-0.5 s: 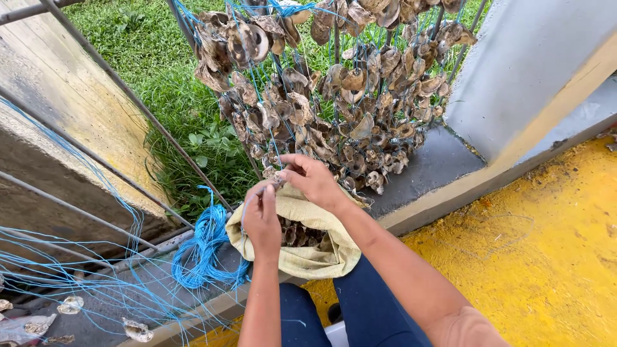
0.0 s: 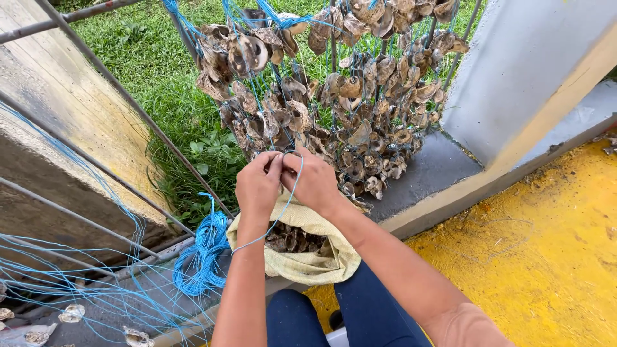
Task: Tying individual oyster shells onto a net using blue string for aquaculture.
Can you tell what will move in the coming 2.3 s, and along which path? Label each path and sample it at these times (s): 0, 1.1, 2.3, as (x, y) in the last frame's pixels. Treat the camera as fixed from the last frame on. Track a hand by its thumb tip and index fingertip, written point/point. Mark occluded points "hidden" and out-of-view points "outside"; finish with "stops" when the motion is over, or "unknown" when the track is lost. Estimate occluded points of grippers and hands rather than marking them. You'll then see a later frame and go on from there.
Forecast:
blue string strand: (290, 198) (295, 180) (288, 169)
right hand: (281, 173)/(286, 169) (287, 152)/(291, 147) (294, 158)/(291, 157)

